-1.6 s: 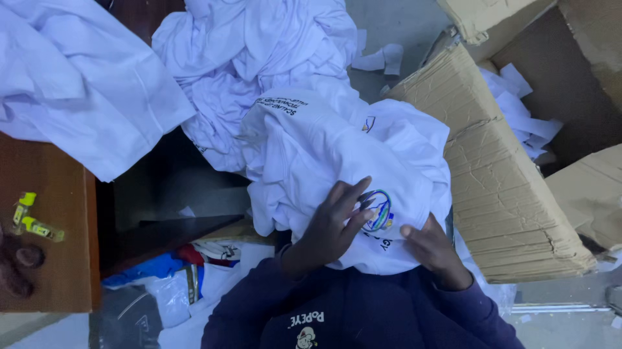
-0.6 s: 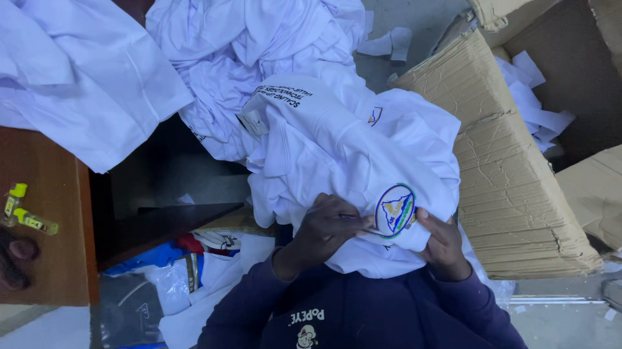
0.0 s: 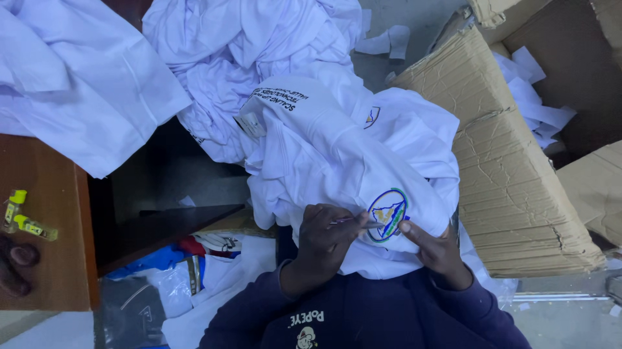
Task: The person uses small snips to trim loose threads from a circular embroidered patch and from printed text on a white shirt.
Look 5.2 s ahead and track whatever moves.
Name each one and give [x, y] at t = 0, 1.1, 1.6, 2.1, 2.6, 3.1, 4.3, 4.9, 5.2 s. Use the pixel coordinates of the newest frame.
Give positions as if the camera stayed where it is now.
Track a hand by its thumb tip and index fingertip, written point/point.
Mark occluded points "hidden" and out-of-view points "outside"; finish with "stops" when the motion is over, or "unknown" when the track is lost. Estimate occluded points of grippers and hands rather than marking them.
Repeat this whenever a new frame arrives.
white polo shirt with round patch and black text: [340, 165] [333, 163] [334, 163] [329, 164] stops
left hand: [360, 228]/[369, 215] [365, 238]/[363, 222] [361, 237]/[357, 222] [365, 246]/[355, 225] [364, 246]/[356, 223] [365, 245]/[357, 224] [366, 240]/[359, 223] [361, 243]/[353, 222] [361, 243]/[354, 221]
right hand: [405, 221]/[402, 196] [404, 211]/[396, 191] [400, 215]/[401, 190] [392, 217]/[397, 190] [394, 214]/[388, 199] [391, 218]/[389, 199] [392, 217]/[390, 196] [393, 212]/[389, 193] [391, 213]/[385, 195]

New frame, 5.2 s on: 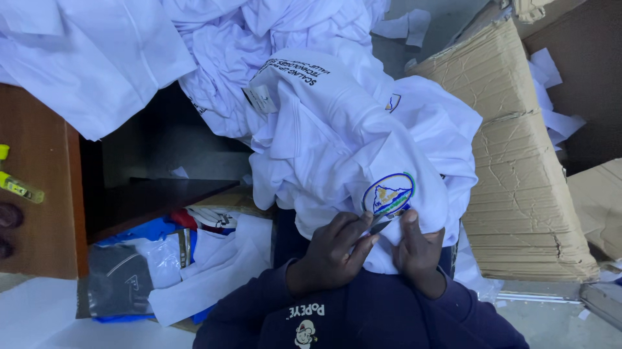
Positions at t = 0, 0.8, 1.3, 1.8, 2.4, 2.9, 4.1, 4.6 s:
right hand: [409, 210]/[401, 189] [409, 214]/[410, 191] [412, 211]/[413, 186] [410, 215]/[417, 185] [416, 208]/[420, 183] [419, 207]/[412, 187] stops

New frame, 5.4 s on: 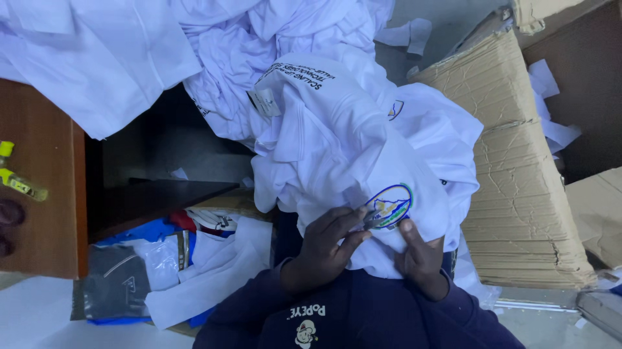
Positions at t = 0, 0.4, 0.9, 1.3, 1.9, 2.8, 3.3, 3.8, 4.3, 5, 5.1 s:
white polo shirt with round patch and black text: [346, 155] [349, 156] [346, 154] [347, 154] [344, 154] [348, 158] [352, 160] [359, 156] stops
small thread snips: [371, 222] [372, 218] [372, 226] [372, 224] [371, 216] [380, 224] [389, 217] [391, 216] [386, 221] [390, 210] [391, 220]
left hand: [369, 229]/[368, 206] [366, 227]/[373, 204] [370, 232]/[377, 211] [370, 229]/[376, 207] [369, 223]/[376, 208] [377, 233]/[378, 209] [387, 221]/[394, 202] [386, 222]/[395, 207] [384, 221]/[389, 215] [387, 215]/[393, 196] [387, 226]/[394, 208]
right hand: [405, 222]/[419, 193] [418, 222]/[424, 195] [416, 226]/[424, 196] [410, 226]/[421, 193] [413, 218]/[417, 189] [396, 223]/[412, 187] [413, 202]/[405, 199] [421, 202]/[412, 218] [419, 201]/[408, 212] [427, 195]/[416, 206] [426, 197]/[419, 209]

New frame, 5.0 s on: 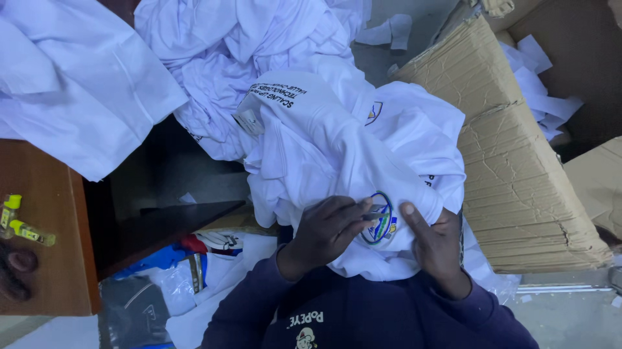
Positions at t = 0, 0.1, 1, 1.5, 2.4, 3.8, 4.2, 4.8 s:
small thread snips: [370, 216] [372, 226] [383, 238] [383, 240] [374, 238] stops
left hand: [368, 221]/[371, 202] [369, 232]/[373, 214] [376, 251]/[376, 229] [378, 251]/[378, 231] [369, 247]/[370, 225] [368, 247]/[372, 227] [367, 244]/[371, 220] [372, 239]/[375, 228]
right hand: [404, 197]/[397, 209] [404, 199]/[401, 211] [406, 203]/[399, 193] [404, 204]/[395, 196] [398, 210]/[393, 196] [402, 207]/[397, 197] [399, 211]/[394, 193] [400, 210]/[396, 199]

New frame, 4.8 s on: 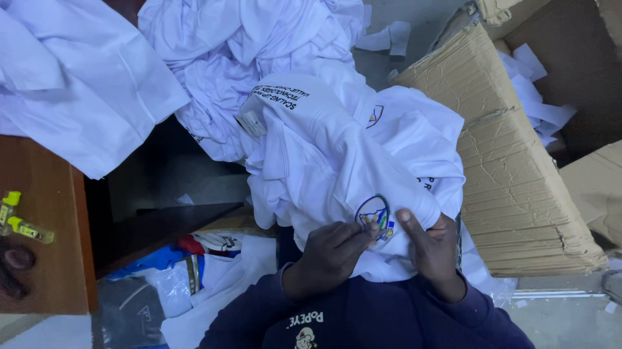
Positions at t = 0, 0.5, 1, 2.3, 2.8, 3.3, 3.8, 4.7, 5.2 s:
small thread snips: [377, 235] hidden hidden [373, 222] [370, 222] [366, 223] [365, 223] [365, 216] [364, 222]
left hand: [374, 239]/[377, 227] [349, 193]/[349, 165] [326, 200]/[328, 172] [367, 229]/[371, 205] [362, 229]/[367, 206] [358, 230]/[364, 208] [356, 230]/[366, 207] [358, 225]/[359, 205] [358, 229]/[361, 206]
right hand: [401, 211]/[397, 200] [409, 205]/[397, 197] [403, 240]/[434, 205] [398, 225]/[405, 191] [398, 228]/[402, 194] [395, 229]/[396, 197] [395, 229]/[398, 194] [392, 226]/[396, 195] [398, 222]/[399, 188]

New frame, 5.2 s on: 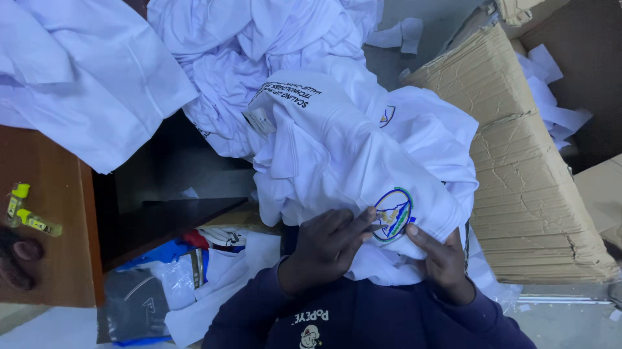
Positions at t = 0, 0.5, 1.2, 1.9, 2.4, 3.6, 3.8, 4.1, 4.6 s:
white polo shirt with round patch and black text: [346, 167] [347, 167] [348, 168] [343, 172] [390, 148] [366, 161] [366, 162] [397, 159] [360, 161]
small thread snips: [373, 227] [376, 229] [350, 213] [349, 229] hidden [388, 290] hidden hidden hidden
left hand: [367, 233]/[371, 211] [369, 235]/[377, 211] [368, 238]/[356, 190] [367, 224]/[371, 205] [267, 143]/[266, 143] [387, 279]/[411, 253] [334, 199]/[309, 158] [361, 291]/[347, 295] [346, 245]/[336, 258]
right hand: [408, 227]/[410, 192] [407, 229]/[413, 195] [397, 250]/[415, 214] [393, 240]/[388, 208] [553, 159]/[560, 151] [434, 142]/[412, 122] [455, 135]/[422, 117] [547, 112]/[516, 79] [370, 205]/[360, 202]

